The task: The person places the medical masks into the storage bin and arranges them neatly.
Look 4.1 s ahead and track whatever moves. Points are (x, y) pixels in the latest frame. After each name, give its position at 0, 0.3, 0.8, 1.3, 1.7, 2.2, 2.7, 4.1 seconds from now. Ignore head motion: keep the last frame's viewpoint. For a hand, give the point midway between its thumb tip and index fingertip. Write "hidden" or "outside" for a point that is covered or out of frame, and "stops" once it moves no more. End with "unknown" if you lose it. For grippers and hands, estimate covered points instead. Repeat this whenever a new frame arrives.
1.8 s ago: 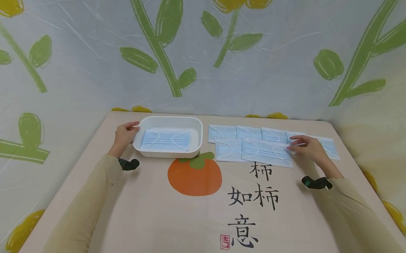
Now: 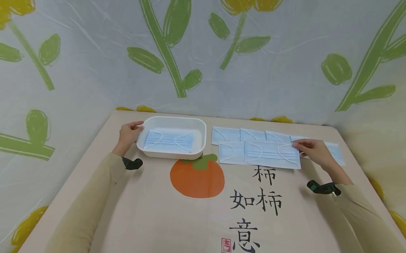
light blue medical mask: (272, 155) (275, 153) (273, 145) (261, 141) (249, 138) (232, 132) (214, 130) (173, 136)
right hand: (299, 145) (303, 142) (303, 134) (291, 129) (278, 124) (261, 119) (243, 117) (199, 123)

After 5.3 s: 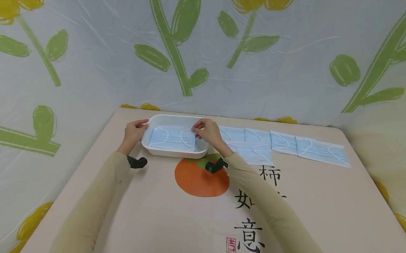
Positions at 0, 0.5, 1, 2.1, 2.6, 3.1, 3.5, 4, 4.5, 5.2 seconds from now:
right hand: (199, 129) (200, 129) (202, 124) (252, 123) (271, 127) (276, 136) (276, 141) (275, 145) stops

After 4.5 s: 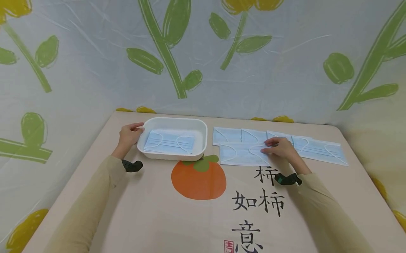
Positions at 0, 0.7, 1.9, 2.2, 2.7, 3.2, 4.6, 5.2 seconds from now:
light blue medical mask: (245, 155) (244, 155) (245, 148) (243, 146) (238, 139) (223, 136) (181, 133) (172, 136)
right hand: (269, 148) (271, 146) (275, 138) (274, 135) (270, 129) (255, 125) (212, 123) (201, 126)

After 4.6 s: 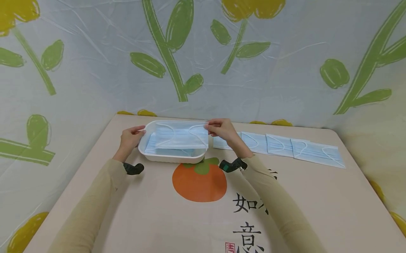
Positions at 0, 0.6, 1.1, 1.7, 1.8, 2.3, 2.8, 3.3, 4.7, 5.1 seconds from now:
light blue medical mask: (182, 136) (174, 138) (170, 140) (168, 142) (168, 142) (169, 144) stops
right hand: (213, 125) (202, 128) (197, 129) (194, 132) (194, 132) (196, 134) (197, 134) (202, 129) (256, 135) (274, 139)

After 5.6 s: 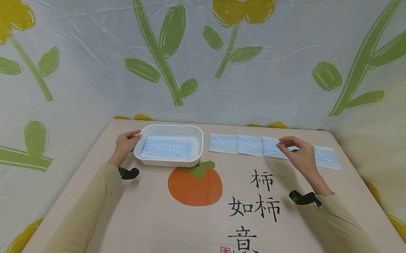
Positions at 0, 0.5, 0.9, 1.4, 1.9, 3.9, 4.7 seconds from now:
right hand: (285, 143) (305, 150) (319, 153) (329, 152) (335, 151) (344, 152) (347, 149)

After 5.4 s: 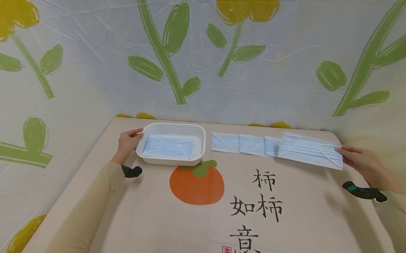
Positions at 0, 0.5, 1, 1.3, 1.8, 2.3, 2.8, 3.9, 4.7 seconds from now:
light blue medical mask: (303, 154) (291, 151) (272, 148) (262, 144) (244, 140) (228, 135) (209, 133) (178, 136) (169, 140)

